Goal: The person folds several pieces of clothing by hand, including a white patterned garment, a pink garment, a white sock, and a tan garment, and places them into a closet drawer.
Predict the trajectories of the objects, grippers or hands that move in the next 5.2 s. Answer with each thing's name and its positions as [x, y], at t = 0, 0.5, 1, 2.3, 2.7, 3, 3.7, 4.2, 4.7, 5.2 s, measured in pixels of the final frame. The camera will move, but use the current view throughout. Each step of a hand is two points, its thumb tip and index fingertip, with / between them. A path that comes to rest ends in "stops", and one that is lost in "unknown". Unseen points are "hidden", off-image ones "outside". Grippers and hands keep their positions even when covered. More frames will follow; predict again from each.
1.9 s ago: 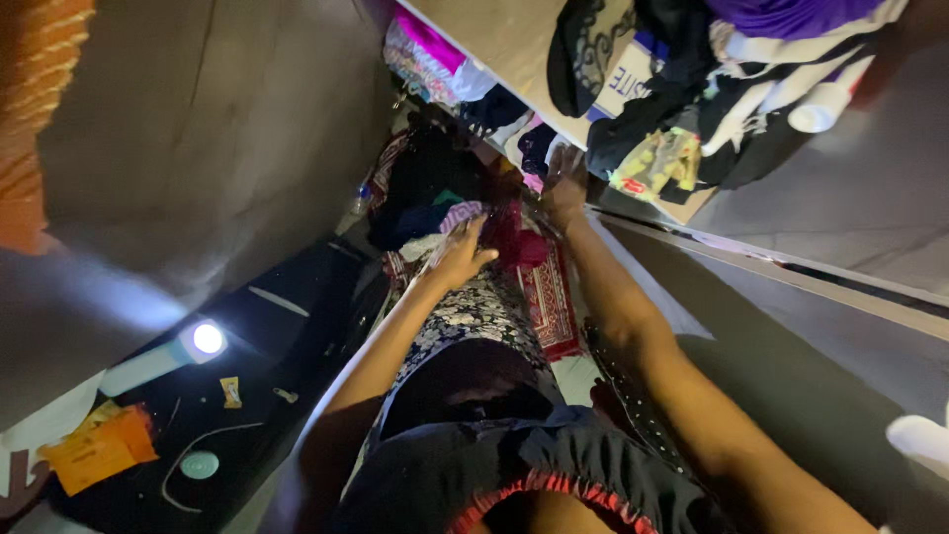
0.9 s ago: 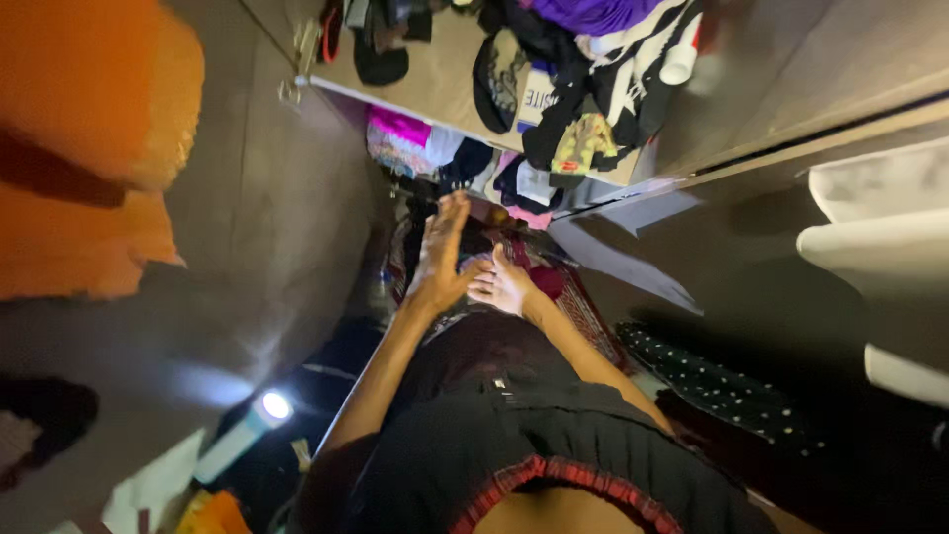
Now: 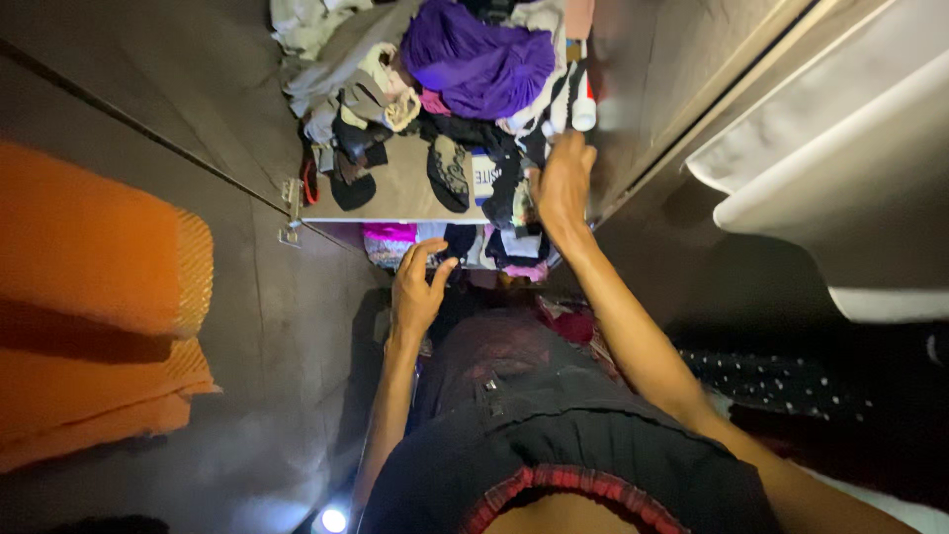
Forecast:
tan garment with straps: hidden hidden [600, 65] [600, 65] [600, 65] [600, 65] [569, 92] [542, 38] [464, 177] [376, 309]
purple garment: [477, 62] [464, 68] [458, 48] [461, 67] stops
bunch of black, white and patterned socks: [526, 163] [530, 153] [499, 153] [473, 158] [454, 146] [450, 150] [478, 164] [476, 166] [467, 183] [452, 210]
left hand: [452, 260]/[441, 245] [449, 263]/[440, 252] [442, 275]/[435, 264] [475, 208]/[420, 150] [458, 205]/[428, 148] [470, 205]/[463, 150] [487, 211]/[469, 161] [507, 220]/[500, 160] [460, 231]/[448, 201] [412, 256]/[398, 235]
right hand: [537, 171]/[554, 137] [497, 155]/[505, 88] [500, 127]/[499, 85] [534, 132]/[538, 96] [463, 175]/[449, 133] [476, 165]/[467, 141] [553, 115]/[566, 87] [594, 52]/[593, 50] [524, 141]/[519, 138] [469, 254]/[448, 223]

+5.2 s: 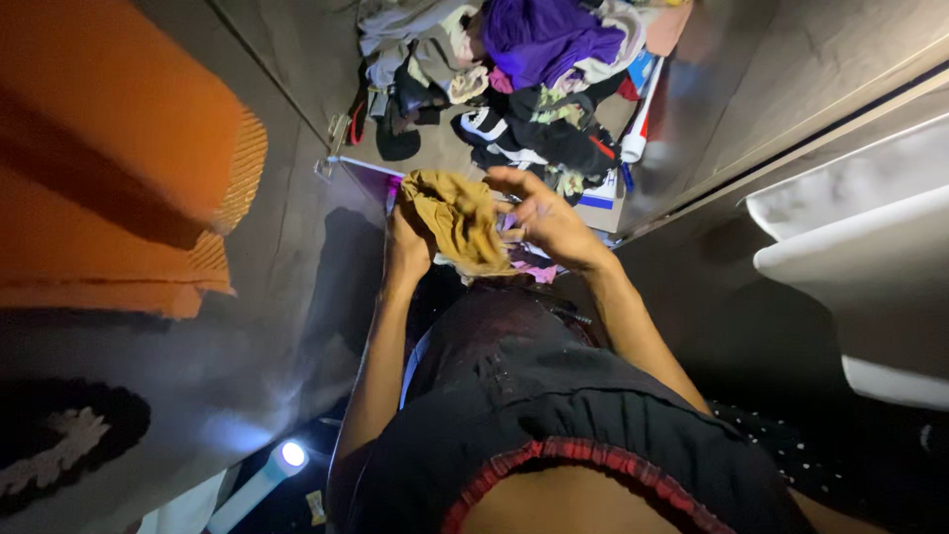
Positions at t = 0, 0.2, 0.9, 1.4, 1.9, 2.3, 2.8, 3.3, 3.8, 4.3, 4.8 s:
tan garment with straps: [457, 220] [443, 238] [521, 184] [494, 219] [515, 268] [484, 254] [509, 278] [515, 226] [472, 231] [494, 233] [502, 231]
left hand: [441, 213]/[433, 190] [419, 219]/[412, 183] [476, 222]/[450, 166] [465, 183]/[459, 156] [465, 220]/[460, 212] [463, 213]/[457, 186] [493, 241]/[499, 238] [501, 238]/[488, 195] [440, 166]/[437, 151] [421, 170]/[441, 147] [494, 217]/[463, 170]
right hand: [506, 222]/[492, 188] [490, 233]/[483, 204] [552, 203]/[549, 176] [577, 201]/[578, 192] [556, 171]/[544, 170] [562, 202]/[546, 209] [534, 230]/[531, 210] [531, 226]/[548, 181] [502, 274]/[503, 231] [549, 255]/[544, 224] [537, 224]/[542, 204]

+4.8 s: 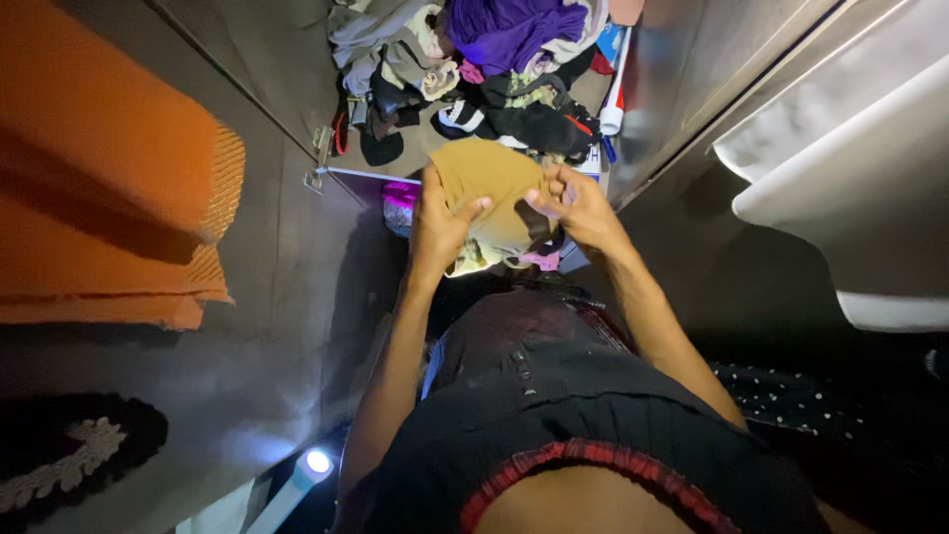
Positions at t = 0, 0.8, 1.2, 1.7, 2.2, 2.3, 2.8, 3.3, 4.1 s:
tan garment with straps: [486, 199] [514, 214] [474, 231] [504, 166] [513, 219] [508, 232] [470, 163] [495, 165] [534, 181]
left hand: [486, 198]/[449, 156] [479, 186]/[474, 177] [469, 178]/[458, 193] [480, 219]/[472, 185] [491, 169]/[485, 122] [512, 161]/[509, 146] [379, 161]/[359, 122] [407, 147]/[394, 139] [525, 156]/[485, 129]
right hand: [529, 199]/[533, 180] [535, 201]/[527, 139] [529, 113]/[536, 100] [537, 137]/[521, 129] [520, 188]/[513, 182] [514, 187]/[511, 181] [554, 148]/[580, 108] [603, 98]/[608, 97] [530, 119]/[484, 102]

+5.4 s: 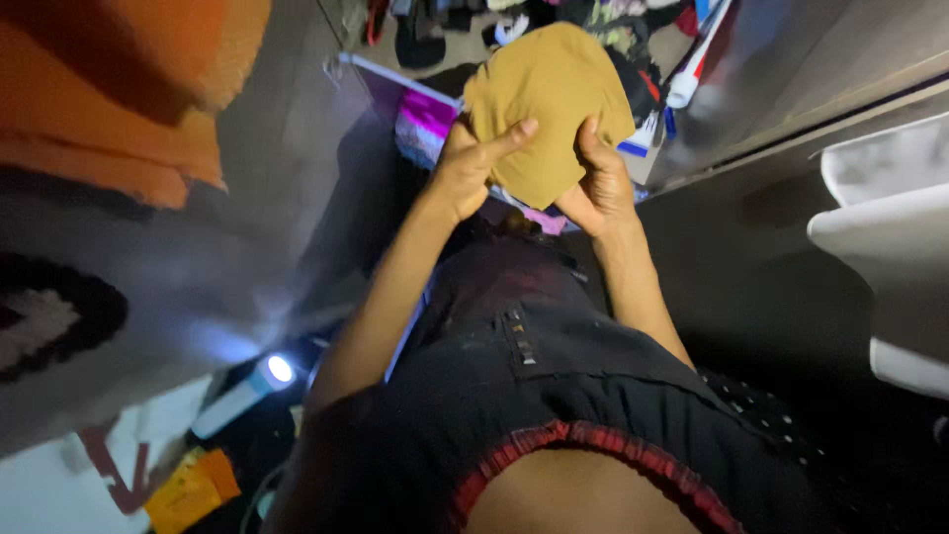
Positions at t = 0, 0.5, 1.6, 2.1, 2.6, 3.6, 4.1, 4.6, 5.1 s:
tan garment with straps: [546, 111] [517, 148] [503, 208] [472, 127] hidden hidden hidden hidden hidden
left hand: [523, 124]/[518, 94] [485, 158]/[468, 122] [485, 235]/[442, 209] [491, 187]/[445, 162] [472, 185]/[434, 157] [534, 127]/[521, 62] [538, 117]/[529, 83] [533, 112]/[529, 77] [531, 111]/[526, 79]
right hand: [583, 119]/[558, 100] [548, 135]/[555, 106] [516, 213]/[518, 197] [494, 122]/[490, 120] [427, 134]/[438, 133] [538, 126]/[574, 62] [556, 119]/[582, 75] [559, 113]/[578, 74] [558, 114]/[573, 72]

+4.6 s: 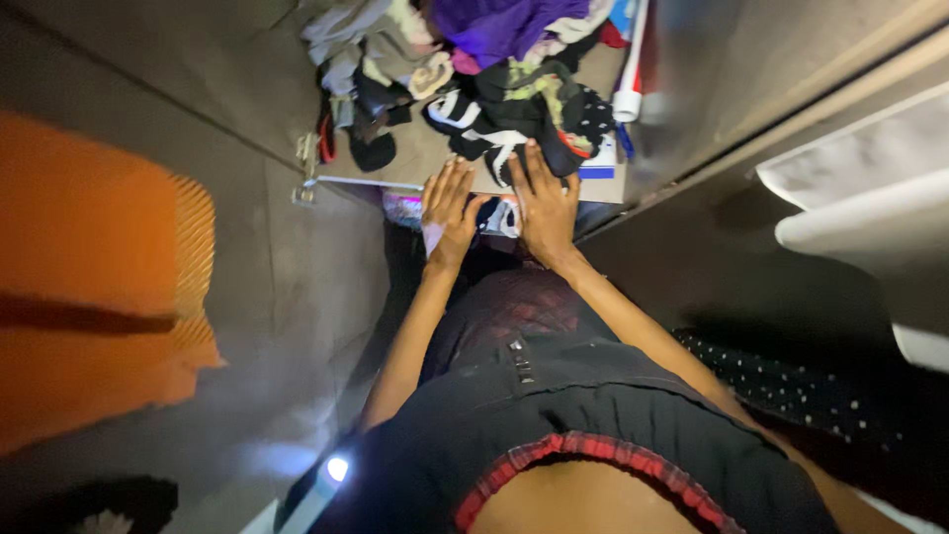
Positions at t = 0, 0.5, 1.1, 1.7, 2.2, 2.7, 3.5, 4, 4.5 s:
floral garment in clear plastic bag: hidden hidden hidden hidden hidden hidden [347, 19] [340, 28] outside
bunch of black, white and patterned socks: [519, 119] [519, 119] [527, 133] [527, 125] [516, 158] stops
grey-beige garment: [371, 33] [371, 33] [371, 33] [371, 33] [380, 40] outside [503, 8] [444, 76] [444, 76]
left hand: [486, 198]/[471, 168] [483, 199]/[467, 173] [483, 216]/[467, 189] [449, 202]/[432, 180] [441, 205]/[431, 195] [456, 206]/[439, 186] stops
right hand: [510, 193]/[515, 156] [509, 196]/[509, 156] [516, 161]/[496, 131] [529, 179]/[518, 135] [395, 112]/[358, 72] outside [554, 45]/outside [345, 65]/[328, 28] outside

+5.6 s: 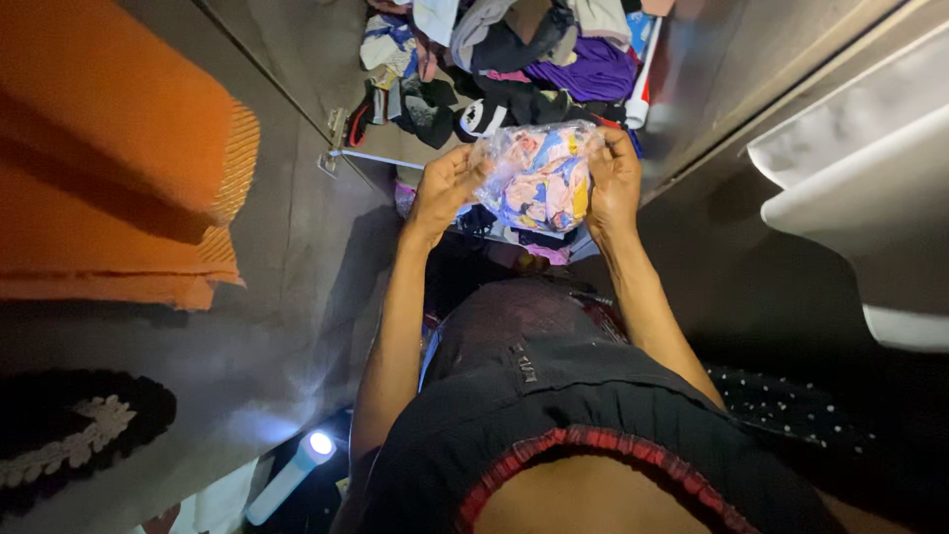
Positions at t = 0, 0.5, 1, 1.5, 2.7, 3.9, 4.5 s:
tan garment with straps: hidden hidden hidden hidden [397, 169] [475, 159] [480, 222]
floral garment in clear plastic bag: [540, 178] [521, 195] [509, 206] [471, 232] [392, 63] [366, 17] [366, 17]
left hand: [481, 167]/[487, 155] [429, 160]/[436, 158] [457, 194]/[457, 176] [442, 193]/[443, 194] [416, 250]/[431, 254] [467, 171]/[480, 179] [491, 232]/[500, 224]
right hand: [591, 143]/[589, 138] [591, 175]/[590, 170] [547, 219]/[555, 197] [521, 250]/[518, 212] [444, 26]/outside [521, 196]/[530, 179] [489, 231]/[503, 191]

